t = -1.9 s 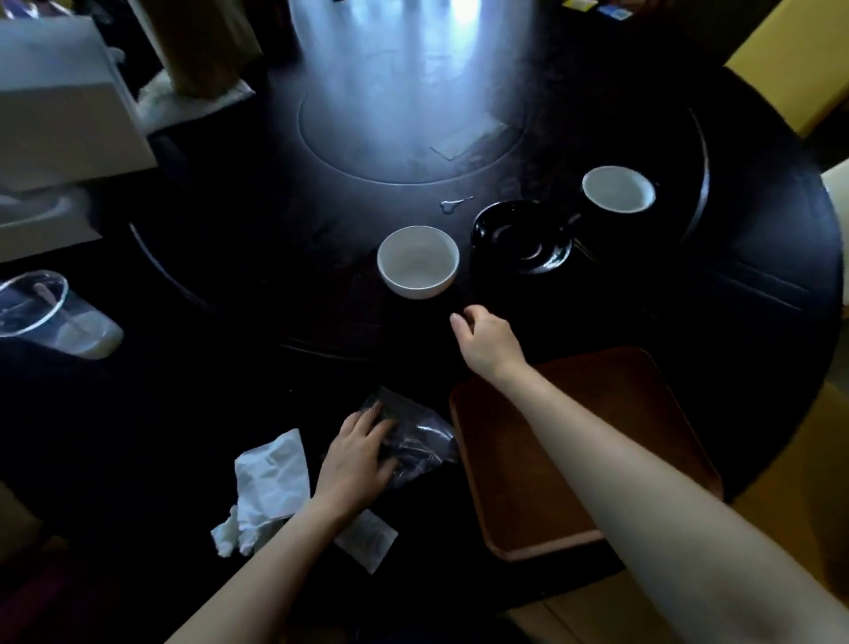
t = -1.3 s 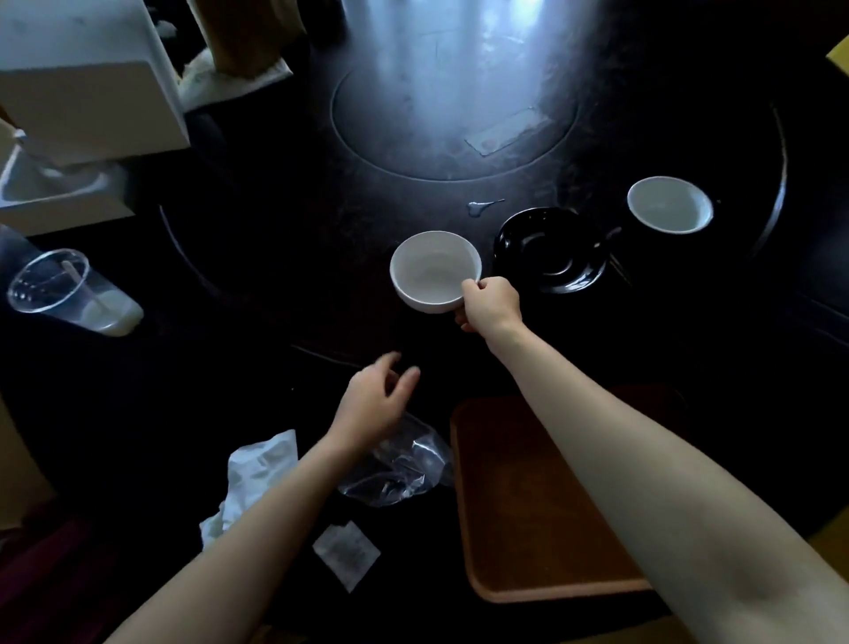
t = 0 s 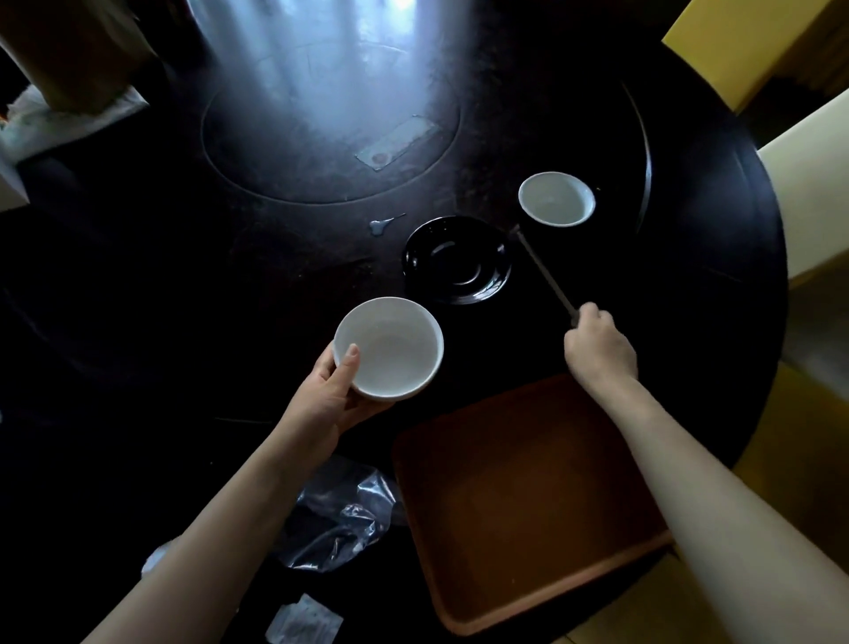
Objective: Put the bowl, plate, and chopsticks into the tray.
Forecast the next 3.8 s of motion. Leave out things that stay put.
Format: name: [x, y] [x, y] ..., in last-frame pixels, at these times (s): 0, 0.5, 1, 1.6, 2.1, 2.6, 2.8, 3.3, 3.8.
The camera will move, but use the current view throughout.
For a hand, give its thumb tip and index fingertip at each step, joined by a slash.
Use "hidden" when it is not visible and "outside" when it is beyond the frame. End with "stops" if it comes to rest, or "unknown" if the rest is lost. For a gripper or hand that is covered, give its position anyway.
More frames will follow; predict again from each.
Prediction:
white bowl: [387, 348] [406, 391] [455, 472] [458, 486] [459, 457] [462, 468] stops
black saucer: [456, 260] [456, 260] [456, 260] [456, 260] [456, 260] [457, 259] [457, 259] [475, 286] [465, 289]
dark chopsticks: [548, 276] [523, 425] [507, 407] [516, 415] [515, 400] stops
left hand: [354, 345]/[361, 332] [374, 391]/[386, 384] [429, 472]/[428, 448] [435, 485]/[434, 455] [431, 468]/[426, 455] [437, 448]/[403, 414] [429, 363]/[404, 351] [449, 301]/[457, 303] [435, 303]/[447, 300]
right hand: [586, 326]/[587, 316] [582, 445]/[574, 433] [537, 422]/[506, 400] [554, 421]/[551, 404] [541, 398]/[543, 377] [496, 273]/[503, 299] [499, 287]/[497, 292] [521, 289]/[522, 296] [582, 213]/[572, 225]

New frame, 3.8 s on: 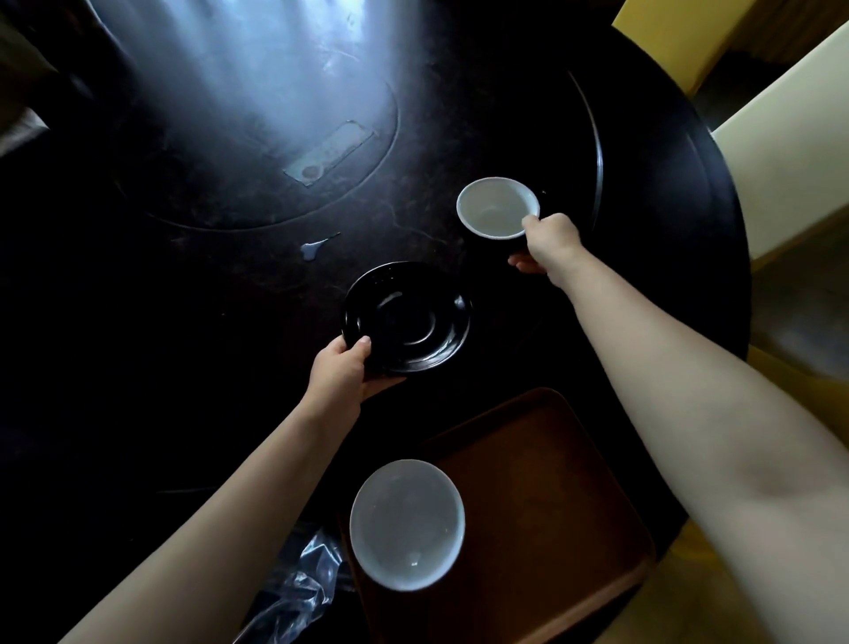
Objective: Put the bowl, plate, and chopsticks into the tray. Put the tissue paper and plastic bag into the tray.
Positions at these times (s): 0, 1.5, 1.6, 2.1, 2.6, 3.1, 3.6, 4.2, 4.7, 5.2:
black saucer: [406, 316] [543, 489] [542, 491] [530, 499] [530, 495] [530, 508] stops
black cup with white interior: [497, 214] [614, 431] [603, 434] [548, 465] [533, 464] stops
white tissue sheet: outside outside outside outside outside outside outside outside outside [250, 625]
left hand: [370, 337]/[385, 331] [515, 520]/[517, 502] [512, 524]/[513, 505] [505, 533]/[497, 514] [509, 530]/[502, 513] [502, 528]/[508, 534] [470, 611]/[483, 626] outside outside outside
right hand: [528, 220]/[520, 233] [655, 446]/[641, 474] [643, 446]/[626, 474] [583, 476]/[568, 498] [561, 480]/[548, 497] [553, 480]/[549, 491] [566, 518]/[557, 521] outside outside outside

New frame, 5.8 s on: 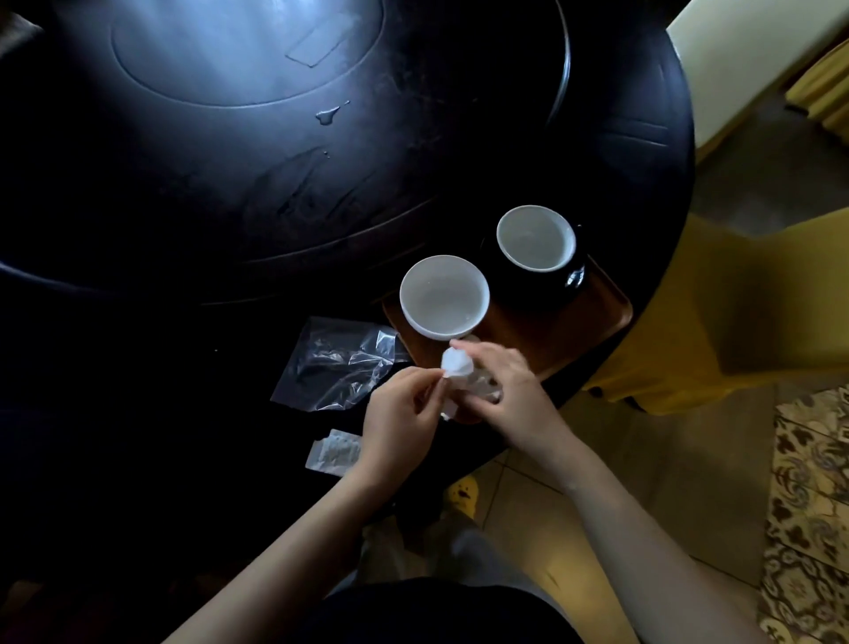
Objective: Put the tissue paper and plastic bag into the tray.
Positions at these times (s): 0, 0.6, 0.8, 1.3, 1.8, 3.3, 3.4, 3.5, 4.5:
clear plastic bag: [338, 364] [351, 353] [349, 354] [345, 379] [347, 393] [347, 402] [340, 400] [332, 394] [397, 395]
small white wrapper: [334, 453] [334, 453] [334, 453] [334, 453] [349, 457] [357, 453] [352, 454] [346, 456] [412, 381]
white tissue sheet: [458, 365] [480, 364] [474, 366] [474, 364] [476, 369] [505, 372] stops
crumpled white tissue: [472, 389] [462, 375] [459, 376] [459, 370] [459, 372] [460, 364] stops
left hand: [447, 379]/[450, 374] [344, 387]/[339, 370] [338, 378]/[338, 378] [331, 414]/[331, 412] [341, 443]/[348, 434] [329, 474]/[336, 459] [330, 458]/[330, 452] [323, 441]/[324, 442] [416, 431]/[405, 421]
right hand: [452, 386]/[451, 345] [488, 367]/[493, 343] [487, 364]/[485, 353] [476, 381]/[480, 364] [472, 385]/[482, 360] [400, 443]/[396, 422] [375, 464]/[380, 441] [367, 456]/[377, 430] [417, 379]/[411, 382]

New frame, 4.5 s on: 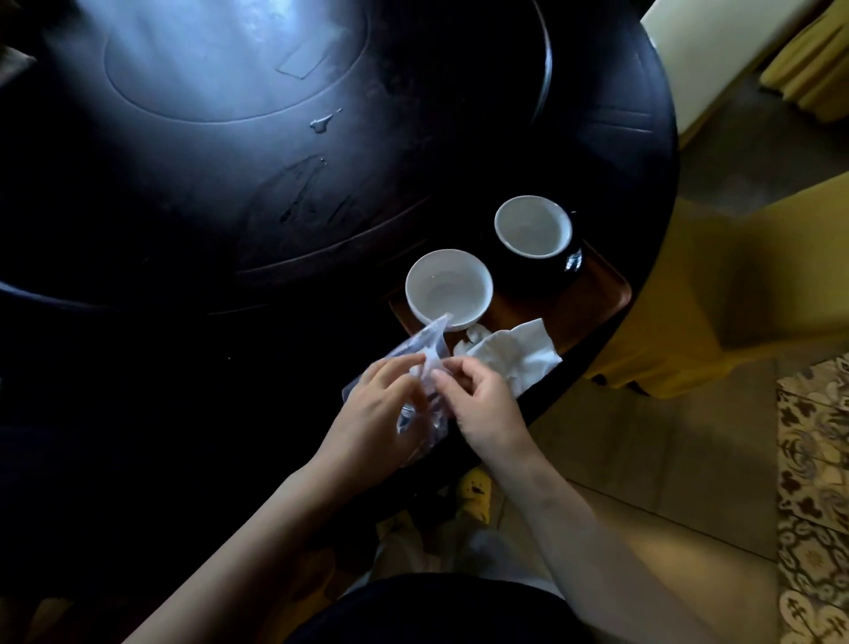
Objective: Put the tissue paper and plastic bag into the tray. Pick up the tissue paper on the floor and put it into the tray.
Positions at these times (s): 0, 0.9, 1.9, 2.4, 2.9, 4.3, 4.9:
clear plastic bag: [414, 382] [591, 329] [572, 313] [583, 314] stops
small white wrapper: [427, 368] [592, 285] hidden hidden hidden hidden hidden
white tissue sheet: [523, 353] [523, 353] [523, 353] [523, 353] [604, 523] [597, 504] [552, 400]
crumpled white tissue: [471, 341] [471, 341] [509, 354] [480, 361] stops
left hand: [436, 416]/[423, 408] [585, 300]/[587, 295] [514, 358]/[512, 353] [611, 461]/[617, 446] [541, 520]/[532, 514] [563, 531]/[556, 528] [544, 398]/[552, 395]
right hand: [432, 366]/[426, 370] [598, 294]/[600, 286] [609, 272]/[607, 264] [668, 482]/[665, 483] [573, 539]/[583, 532] [590, 491]/[588, 482] [555, 394]/[553, 385]

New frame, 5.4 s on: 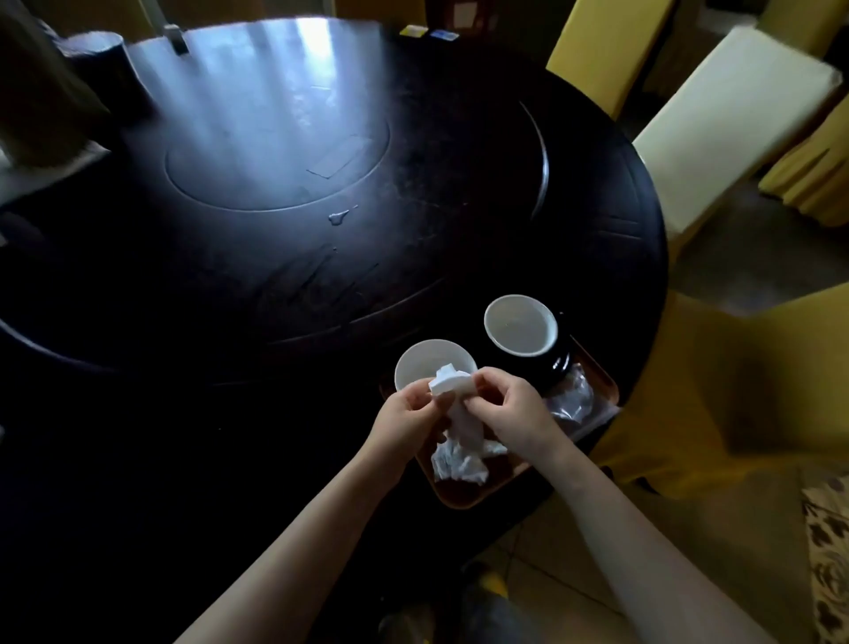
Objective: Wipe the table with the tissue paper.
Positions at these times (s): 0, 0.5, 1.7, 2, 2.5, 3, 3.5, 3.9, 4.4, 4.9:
white tissue sheet: [454, 389] [408, 302] [334, 197] [317, 230] [323, 233] [339, 216] [329, 215] [319, 230] [277, 256] [315, 217]
left hand: [455, 394]/[458, 387] [395, 305]/[404, 293] [308, 284]/[271, 283] [307, 286]/[270, 284] [307, 282]/[268, 279] [307, 285]/[271, 285] [306, 285]/[270, 285] [306, 286]/[271, 288] [305, 282]/[257, 281] [290, 311]/[240, 310]
right hand: [463, 399]/[461, 398] [404, 294]/[403, 292] [342, 196]/[339, 200] [335, 232]/[324, 233] [336, 229]/[329, 230] [342, 217]/[342, 214] [333, 214]/[332, 219] [322, 232]/[321, 235] [285, 257]/[271, 255] [321, 220]/[311, 226]

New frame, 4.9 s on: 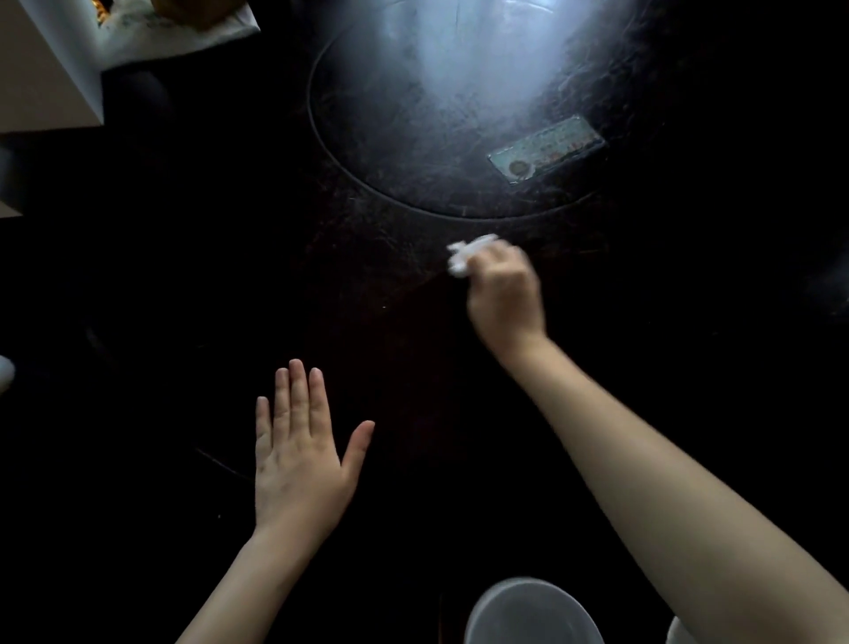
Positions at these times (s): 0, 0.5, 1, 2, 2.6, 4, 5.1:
white tissue sheet: [468, 255] [517, 230] [388, 370] [551, 242] [500, 362] [467, 246] [467, 343]
right hand: [475, 269]/[456, 266] [528, 238]/[519, 238] [419, 382]/[391, 385] [569, 251]/[558, 257] [518, 363]/[505, 359] [474, 244]/[477, 256] [478, 345]/[471, 351]

